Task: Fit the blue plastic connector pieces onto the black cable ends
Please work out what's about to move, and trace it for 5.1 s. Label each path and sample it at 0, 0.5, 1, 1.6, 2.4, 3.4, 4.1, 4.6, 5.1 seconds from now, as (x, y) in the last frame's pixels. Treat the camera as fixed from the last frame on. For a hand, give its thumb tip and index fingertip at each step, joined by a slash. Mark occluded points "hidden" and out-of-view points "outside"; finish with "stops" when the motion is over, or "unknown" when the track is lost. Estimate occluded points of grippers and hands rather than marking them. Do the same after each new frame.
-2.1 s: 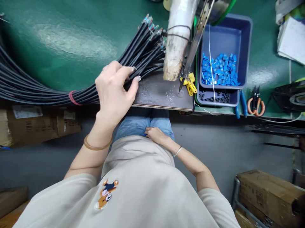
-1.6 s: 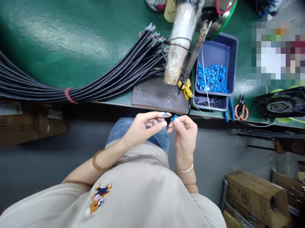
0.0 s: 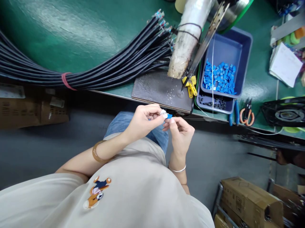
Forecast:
small blue plastic connector: (169, 116) (167, 118) (167, 119) (168, 120) (169, 120) (188, 102) stops
single black cable: hidden hidden hidden hidden hidden hidden outside (116, 67) (109, 102)
thin silver solder wire: (213, 82) (213, 82) (213, 82) (213, 82) (213, 82) (213, 82) (242, 91) (231, 75) (232, 73)
left hand: (167, 116)/(163, 123) (165, 119)/(162, 125) (168, 118)/(161, 124) (166, 119)/(161, 125) (167, 119)/(162, 124) (161, 99)/(162, 99) (145, 35)/(143, 48) unknown
right hand: (170, 119)/(166, 123) (166, 121)/(163, 124) (169, 121)/(169, 119) (168, 121)/(169, 121) (167, 122)/(168, 121) (192, 103)/(189, 105) (219, 134)/(219, 125) (211, 92)/(207, 89) (220, 90)/(217, 93)

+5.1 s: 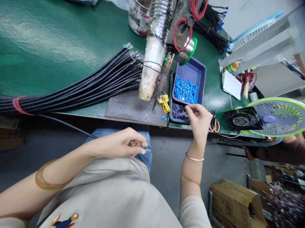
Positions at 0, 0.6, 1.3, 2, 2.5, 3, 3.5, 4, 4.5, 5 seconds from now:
single black cable: (74, 127) (72, 123) (75, 122) (62, 125) (69, 123) (73, 123) (77, 123) stops
thin silver solder wire: (192, 95) (187, 97) (180, 101) (190, 98) (170, 114) (160, 110) (160, 112) (163, 111) (159, 112) (159, 112)
left hand: (147, 152)/(139, 155) (149, 125)/(145, 126) (149, 131)/(147, 131) (137, 125)/(133, 126) (149, 124)/(146, 129) (149, 125)/(146, 130) (148, 127)/(146, 133) (148, 125)/(145, 130) (149, 127)/(145, 129) (150, 129)/(147, 129)
right hand: (188, 107)/(187, 109) (157, 125)/(158, 123) (173, 114)/(173, 111) (188, 114)/(189, 116) (168, 126)/(170, 124) (153, 123)/(151, 122) (153, 124)/(153, 125) (158, 124)/(156, 121) (154, 123)/(154, 121) (154, 125)/(154, 122)

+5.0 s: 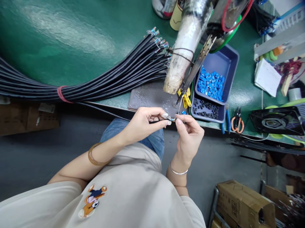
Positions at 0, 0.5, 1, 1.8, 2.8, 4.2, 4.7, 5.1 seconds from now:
thin silver solder wire: (180, 106) (180, 107) (183, 108) (181, 110) (182, 112) (182, 113) (184, 116) (184, 112)
right hand: (176, 119)/(176, 117) (175, 121)/(174, 119) (173, 123)/(174, 125) (172, 126)/(170, 126) (176, 125)/(175, 124) (176, 127)/(173, 122) (171, 128)/(168, 122) (175, 123)/(173, 122)

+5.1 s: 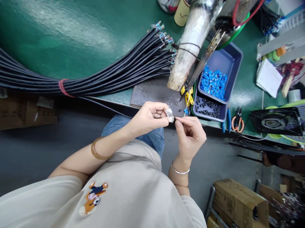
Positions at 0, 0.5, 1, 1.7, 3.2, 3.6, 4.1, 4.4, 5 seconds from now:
single black cable: (106, 107) (113, 109) (96, 107) (100, 109) (110, 106) (109, 105) (112, 105) (111, 105) (111, 103)
thin silver solder wire: (187, 109) (205, 107) (210, 87) (215, 68) (183, 112) (183, 108) stops
left hand: (170, 121)/(167, 121) (158, 173)/(155, 193) (161, 110)/(157, 112) (174, 112)/(167, 114) (177, 106)/(171, 112) (179, 103)/(172, 109) (181, 102)/(173, 107) (180, 105)/(174, 108) (178, 104)/(174, 107)
right hand: (177, 120)/(176, 119) (200, 132)/(200, 130) (215, 88)/(215, 89) (219, 86)/(221, 89) (182, 117)/(184, 120) (183, 113)/(185, 116) stops

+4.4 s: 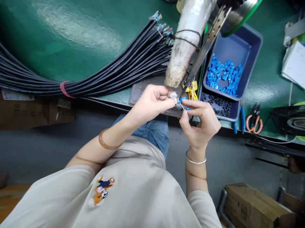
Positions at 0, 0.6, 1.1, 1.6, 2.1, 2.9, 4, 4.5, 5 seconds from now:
thin silver solder wire: (183, 107) (181, 107) (181, 105) (182, 106) (181, 105) (181, 105) (182, 108) (177, 110) (174, 111)
small blue plastic connector: (181, 101) (179, 100) (180, 100) (178, 101) (181, 101) (182, 101) (179, 104) (177, 104) (175, 104)
left hand: (179, 103)/(173, 107) (178, 103)/(172, 106) (177, 102)/(172, 107) (174, 104)/(172, 107) (177, 102)/(173, 107) (176, 103)/(173, 106) (177, 106)/(172, 109) (175, 105)/(171, 110) (172, 106)/(170, 108)
right hand: (183, 112)/(184, 117) (182, 112)/(184, 117) (183, 110)/(184, 114) (183, 111)/(184, 116) (183, 110)/(183, 114) (182, 110)/(183, 114) (182, 112)/(182, 113) (179, 116)/(178, 115) (176, 117)/(174, 116)

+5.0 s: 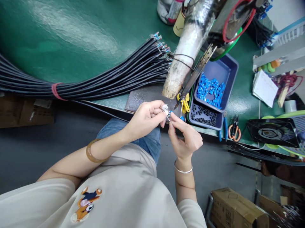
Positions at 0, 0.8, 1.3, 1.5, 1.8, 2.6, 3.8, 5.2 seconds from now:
thin silver solder wire: (169, 119) (176, 116) (175, 114) (175, 115) (176, 115) (176, 117) stops
small blue plastic connector: (170, 113) (176, 111) (176, 109) (175, 110) (176, 111) (177, 111) (177, 111) (175, 113)
left hand: (168, 115)/(166, 117) (170, 112)/(168, 116) (171, 109)/(169, 114) (169, 111)/(169, 114) (170, 111)/(168, 114) (169, 113)/(168, 116) (172, 113)/(171, 114) (171, 114)/(169, 116)
right hand: (171, 125)/(169, 124) (176, 120)/(175, 123) (176, 119)/(176, 120) (175, 120)/(174, 122) (176, 119)/(176, 122) stops

